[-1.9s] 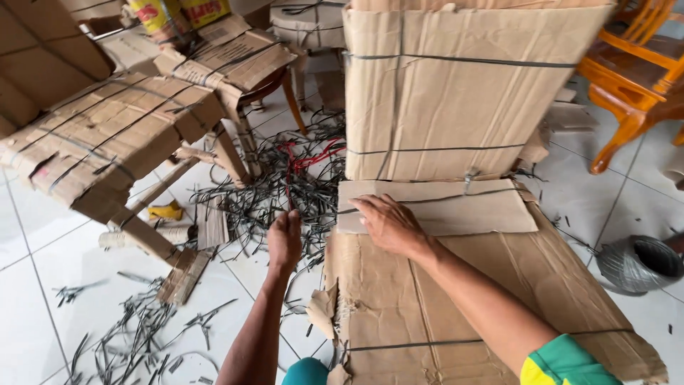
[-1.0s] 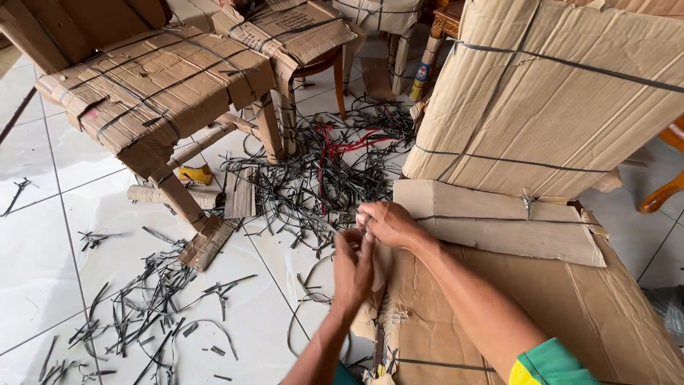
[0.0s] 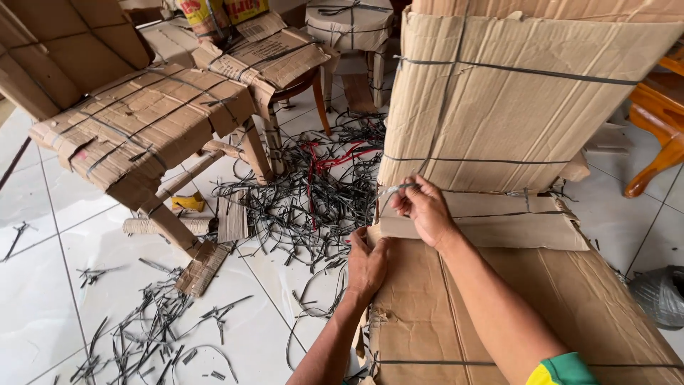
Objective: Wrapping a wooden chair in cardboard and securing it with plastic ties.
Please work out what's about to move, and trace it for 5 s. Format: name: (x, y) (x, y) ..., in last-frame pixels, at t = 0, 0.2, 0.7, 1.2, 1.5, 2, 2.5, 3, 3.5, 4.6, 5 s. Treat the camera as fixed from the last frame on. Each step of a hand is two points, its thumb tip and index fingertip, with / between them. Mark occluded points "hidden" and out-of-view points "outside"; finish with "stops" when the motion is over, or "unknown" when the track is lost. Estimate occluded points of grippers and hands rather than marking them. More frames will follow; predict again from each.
cardboard-wrapped wooden chair: (492, 214) (492, 214) (492, 214) (492, 214) (492, 214) (492, 214) (486, 228) (494, 229) (501, 229) (494, 218) (494, 218)
dark grey plastic tie: (401, 189) (386, 204) (431, 228) (423, 227) (422, 226) (440, 221) (441, 211) (437, 208) (432, 214) (400, 220) (440, 216)
left hand: (390, 237)/(368, 228) (389, 242)/(370, 215) (383, 221)/(387, 223) (395, 233)/(383, 215) (399, 237)/(394, 233) (382, 209)/(387, 219) (366, 197)/(375, 211) (366, 198)/(372, 211) (361, 204)/(374, 217) (367, 193)/(374, 210) (369, 180)/(375, 199)
right hand: (407, 180)/(404, 189) (391, 197)/(387, 207) (390, 196)/(385, 210) (376, 203)/(373, 217) (377, 204)/(374, 215) (425, 221)/(419, 192) (553, 251)/(588, 219) (531, 248)/(552, 218) (529, 249)/(538, 218) (432, 225)/(422, 217) (400, 203)/(397, 207)

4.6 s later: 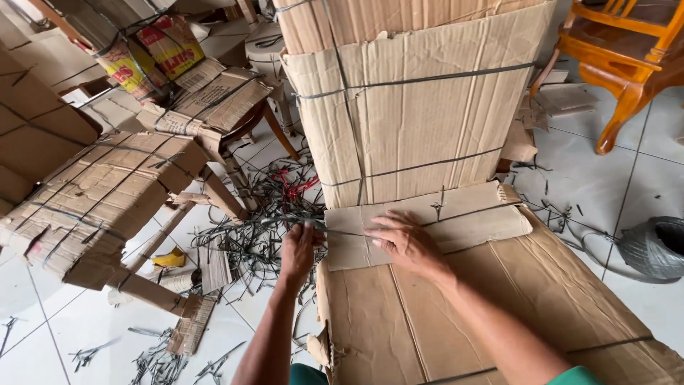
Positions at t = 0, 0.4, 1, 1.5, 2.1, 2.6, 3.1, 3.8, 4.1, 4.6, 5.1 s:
cardboard-wrapped wooden chair: (427, 219) (427, 219) (427, 219) (427, 219) (427, 219) (436, 224) (436, 223) (447, 222) (445, 226) stops
dark grey plastic tie: (358, 234) (393, 221) (387, 225) (382, 225) (399, 224) (422, 211) stops
left hand: (311, 220)/(323, 234) (308, 208)/(320, 223) (314, 152)/(329, 176) (293, 225)/(305, 237) (321, 310)/(326, 294) (341, 316)/(357, 311) (361, 320)/(375, 319) (378, 329)/(383, 316) (375, 332)/(382, 320) (374, 329)/(381, 318) (387, 344)/(389, 326)
right hand: (373, 239)/(366, 232) (341, 224)/(340, 228) (329, 227)/(331, 237) (330, 225)/(332, 233) (337, 218)/(333, 221) (363, 237)/(362, 208) (563, 328)/(584, 309) (607, 304)/(612, 292) (611, 314)/(622, 302) (615, 312)/(621, 301) (625, 300)/(632, 302)

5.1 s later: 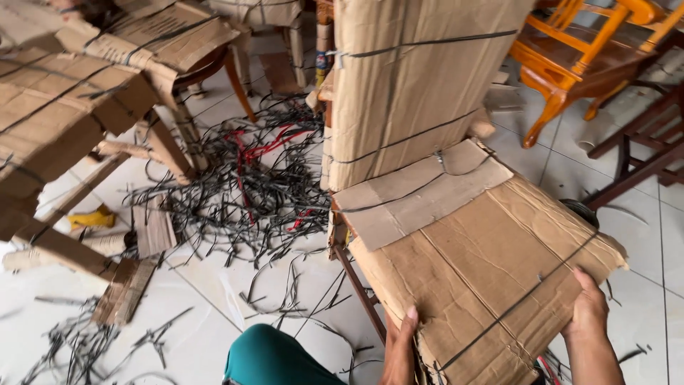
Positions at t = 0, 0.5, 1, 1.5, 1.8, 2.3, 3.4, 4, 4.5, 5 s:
cardboard-wrapped wooden chair: (433, 203) (424, 210) (410, 200) (398, 192) (441, 202) (441, 202) (454, 225) (393, 215) (390, 204) (383, 203)
dark grey plastic tie: (422, 188) (422, 188) (422, 188) (421, 185) (478, 204) (527, 301) (459, 340) (436, 339) (411, 326) (397, 270)
left hand: (410, 307)/(396, 295) (357, 300)/(363, 295) unknown
right hand: (581, 271)/(582, 273) (559, 321)/(557, 314) (568, 256)/(565, 246) (497, 193)/(496, 193) (516, 246)/(519, 247) (617, 320)/(618, 312) (557, 323)/(550, 304) (532, 303)/(520, 294) (519, 309)/(512, 307) (525, 307)/(517, 312)

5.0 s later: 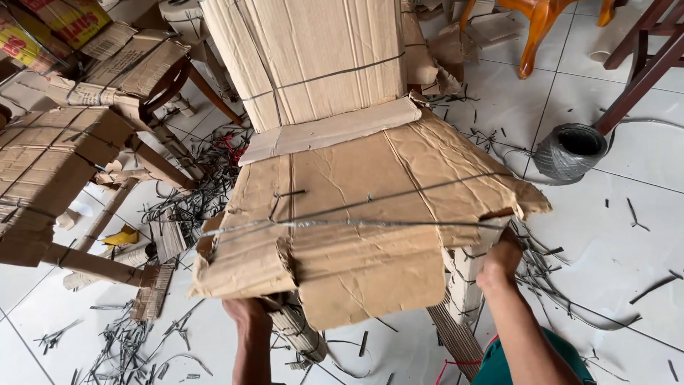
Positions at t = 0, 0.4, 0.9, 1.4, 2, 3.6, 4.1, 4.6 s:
cardboard-wrapped wooden chair: (342, 166) (338, 150) (331, 139) (333, 139) (325, 156) stops
dark grey plastic tie: (358, 222) (354, 184) (338, 145) (344, 139) hidden (538, 353) (469, 342) (475, 341)
right hand: (486, 233)/(482, 240) (485, 220)/(469, 227) (475, 193)/(463, 198) (512, 221)/(504, 220) unknown

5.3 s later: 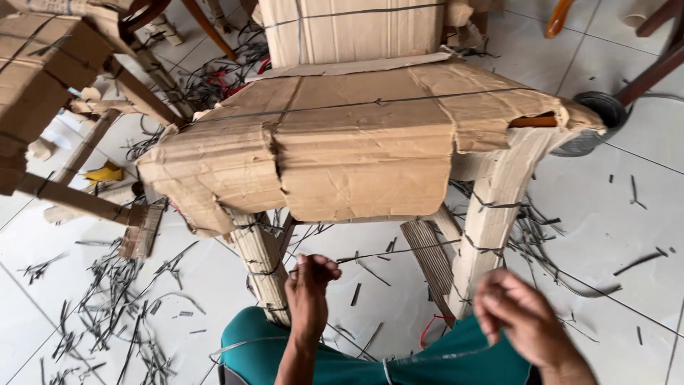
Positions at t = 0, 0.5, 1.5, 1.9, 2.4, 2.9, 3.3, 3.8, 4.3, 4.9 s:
dark grey plastic tie: (406, 250) (392, 261) (381, 245) (320, 238) (168, 261) (161, 278) (168, 276) (362, 257) (387, 247) (224, 192)
left hand: (299, 258)/(325, 266) (281, 274)/(306, 268) (250, 227)/(253, 229) (205, 238)/(210, 238) outside outside outside (240, 278)/(249, 278) (290, 265)/(302, 251) (202, 211)/(214, 195)
right hand: (487, 301)/(478, 294) (313, 281)/(310, 283) (305, 243)/(304, 250) (333, 261)/(333, 235) (338, 269)/(326, 236) (357, 324)/(362, 328) (314, 371)/(332, 367) (255, 267)/(255, 274) (249, 256)/(249, 254) (271, 208)/(258, 189)

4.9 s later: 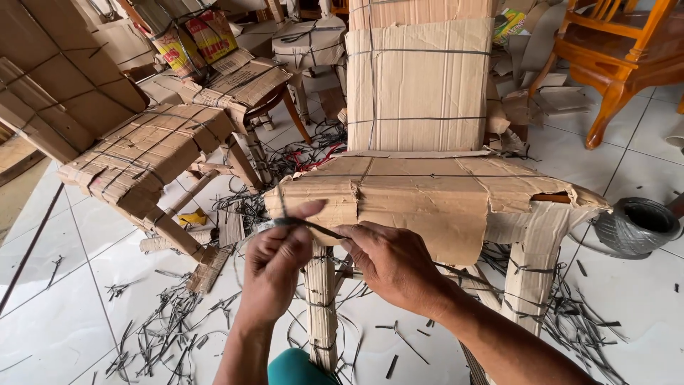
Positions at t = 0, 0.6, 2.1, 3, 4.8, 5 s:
cardboard-wrapped wooden chair: (417, 182) (417, 182) (417, 182) (418, 175) (403, 229) (414, 218)
dark grey plastic tie: (321, 229) (403, 210) (413, 173) (403, 175) (453, 362) (452, 331)
left hand: (306, 239)/(317, 229) (297, 169)/(305, 198) (298, 148)/(296, 179) (278, 157)/(286, 180) unknown
right hand: (349, 246)/(341, 231) (525, 257)/(525, 246) (559, 193)/(548, 189) (574, 223)/(545, 233) outside (669, 354)/(649, 339)

